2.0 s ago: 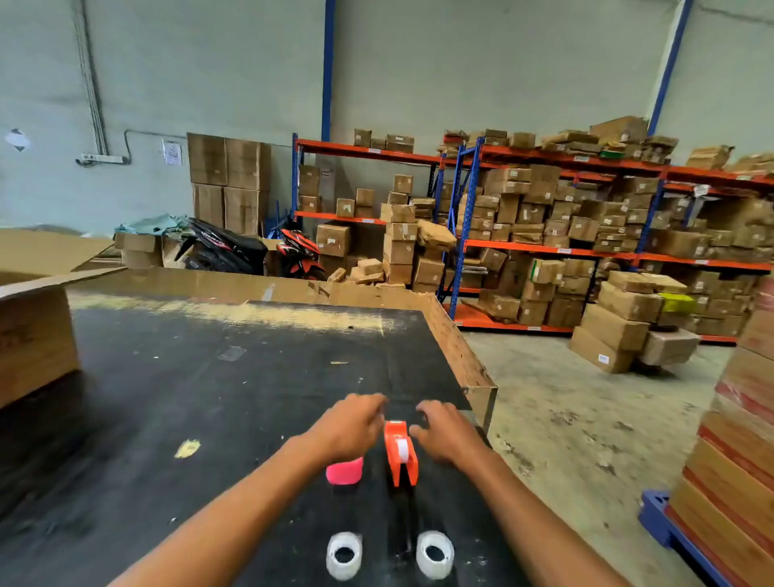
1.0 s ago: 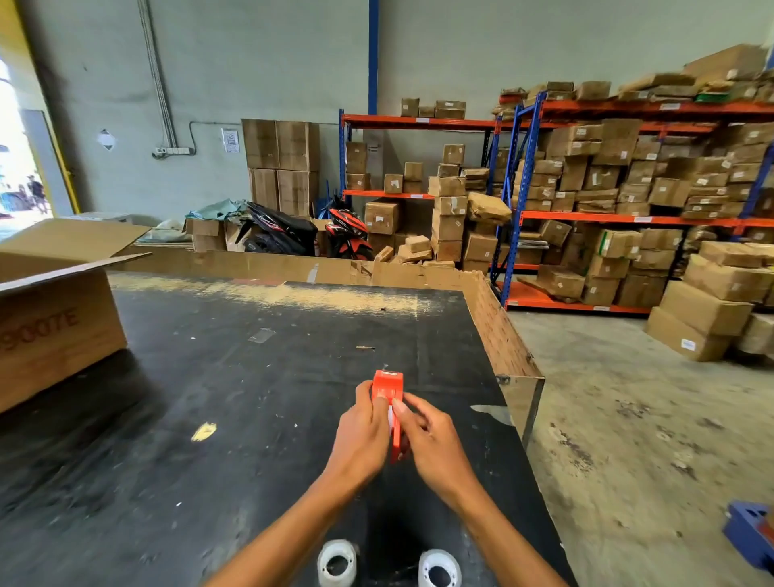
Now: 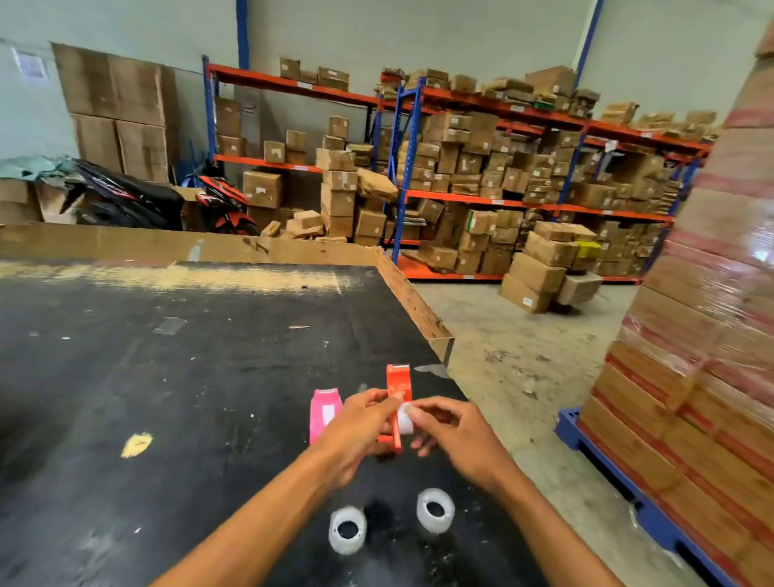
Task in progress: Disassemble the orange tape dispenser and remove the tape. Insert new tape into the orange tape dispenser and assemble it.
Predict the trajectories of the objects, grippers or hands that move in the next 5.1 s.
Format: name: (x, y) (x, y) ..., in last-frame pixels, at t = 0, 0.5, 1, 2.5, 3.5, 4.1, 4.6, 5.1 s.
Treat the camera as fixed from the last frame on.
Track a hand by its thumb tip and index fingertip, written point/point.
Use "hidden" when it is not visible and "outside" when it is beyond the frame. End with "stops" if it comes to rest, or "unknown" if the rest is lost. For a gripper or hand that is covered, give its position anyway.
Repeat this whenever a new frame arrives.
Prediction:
orange tape dispenser body: (397, 402) (444, 433) (386, 426) (344, 416) (405, 378) (420, 373) (410, 392) (419, 420)
orange dispenser side cover: (382, 419) (386, 417) (386, 417) (379, 399) (418, 393) (438, 380) (427, 400) (435, 425)
thin white tape roll: (406, 419) (498, 518) stops
thick clear tape roll: (435, 510) (435, 510) (411, 451) (337, 419) (408, 401) (424, 382) (419, 414) (423, 437)
left hand: (401, 394)/(410, 400) (445, 419)/(449, 430) (392, 410)/(391, 419) (332, 394)/(355, 416) (399, 376)/(424, 381) (411, 349)/(443, 367) (406, 380)/(422, 357) (405, 401)/(422, 370)
right hand: (407, 414)/(398, 412) (487, 514)/(500, 513) (412, 443)/(408, 425) (374, 375)/(364, 392) (422, 379)/(408, 375) (434, 358)/(426, 350) (410, 397)/(408, 389) (409, 358)/(407, 361)

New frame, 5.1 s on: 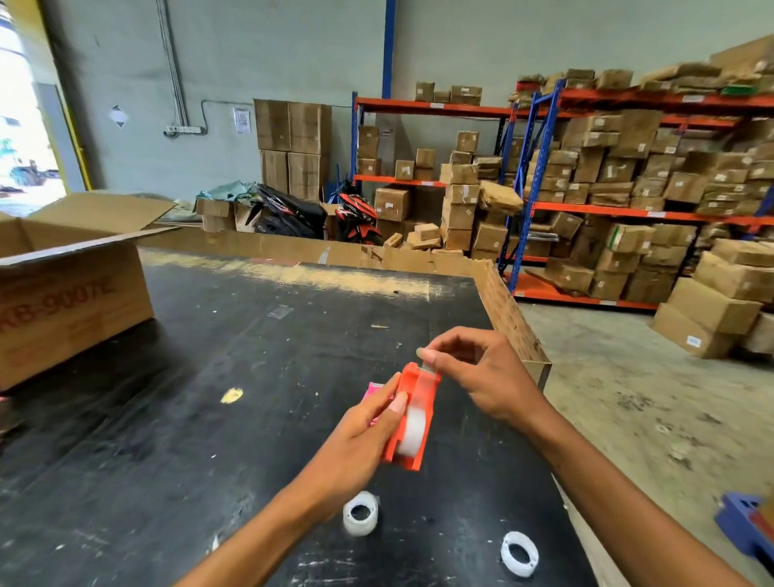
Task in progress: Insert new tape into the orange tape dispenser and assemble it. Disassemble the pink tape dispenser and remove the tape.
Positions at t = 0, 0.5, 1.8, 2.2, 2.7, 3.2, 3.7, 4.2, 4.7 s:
orange tape dispenser body: (411, 414) (420, 412) (448, 410) (444, 415) (430, 412) stops
orange dispenser side cover: (427, 422) (437, 424) (462, 416) (454, 425) stops
thick clear tape roll: (412, 431) (420, 431) (453, 413) stops
pink tape dispenser: (374, 392) (374, 392) (374, 392) (374, 392) (374, 407) (378, 419) (383, 408) stops
thin white tape roll: (373, 406) (373, 406) (373, 406) (373, 406) (373, 406) (384, 410) (391, 411) (399, 444) (421, 542)
small white tape spindle: hidden hidden hidden hidden hidden hidden (387, 410) (386, 443) (367, 459)
left hand: (406, 394)/(424, 366) (416, 399)/(432, 366) (445, 391)/(456, 407) (437, 403)/(452, 421) (390, 437)/(378, 409) (392, 434)/(373, 425) (381, 399)/(382, 430) (390, 440)/(400, 455) (368, 453)/(373, 456)
right hand: (421, 355)/(422, 359) (428, 363)/(432, 370) (465, 392)/(453, 420) (459, 401)/(445, 424) (390, 403)/(379, 396) (389, 414)/(384, 407) (382, 425)/(385, 394) (391, 450)/(400, 422) (411, 544)/(410, 512)

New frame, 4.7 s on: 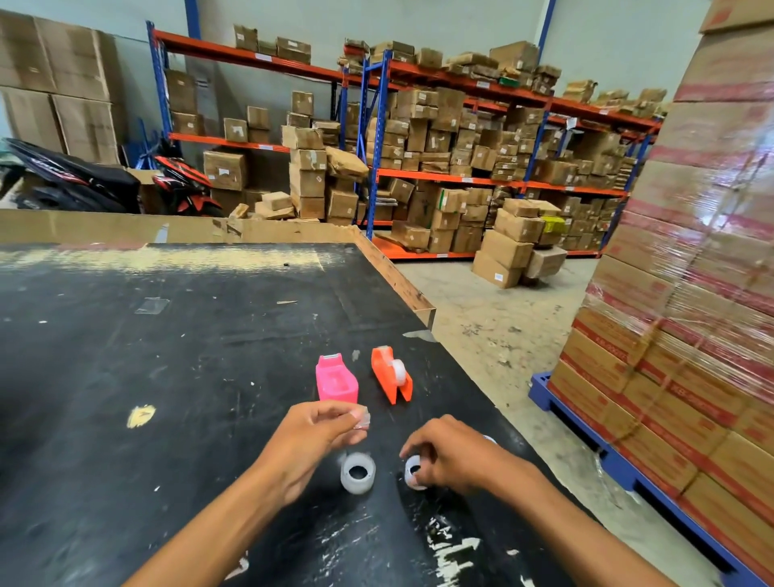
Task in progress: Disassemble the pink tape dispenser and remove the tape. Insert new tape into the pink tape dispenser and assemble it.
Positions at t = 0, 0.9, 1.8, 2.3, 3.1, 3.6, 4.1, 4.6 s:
thick clear tape roll: (358, 473) (364, 407) (383, 396) (370, 386) (340, 381) (341, 387) (343, 379) (343, 379)
small white tape spindle: (363, 420) (356, 409) (385, 396) (370, 387) hidden hidden hidden hidden
left hand: (361, 414)/(368, 414) (355, 407)/(360, 395) (390, 389)/(382, 376) (392, 389)/(392, 366) (350, 395)/(340, 375) (353, 401)/(333, 374) (360, 392)/(350, 366) (355, 397)/(347, 370)
right hand: (413, 476)/(400, 453) (367, 419)/(362, 379) (394, 410)/(386, 371) (372, 372)/(368, 375) (330, 369)/(335, 363) (333, 380)/(339, 374) (321, 353)/(329, 356) (322, 348)/(327, 355)

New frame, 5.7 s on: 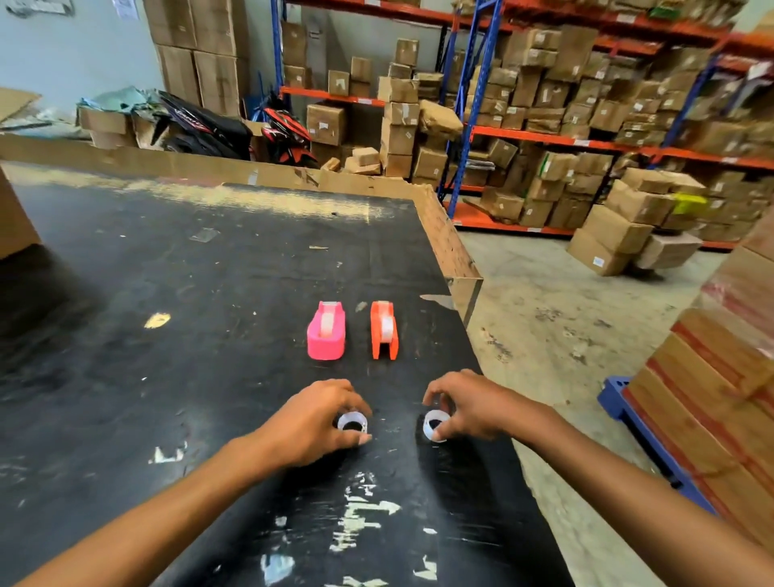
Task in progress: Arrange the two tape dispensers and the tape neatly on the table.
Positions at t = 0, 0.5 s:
thin white tape roll: (437, 425) (234, 328)
thin white tape roll: (352, 425) (192, 349)
left hand: (372, 435)/(372, 415) (207, 345)/(209, 325)
right hand: (428, 438)/(422, 403) (256, 346)/(260, 332)

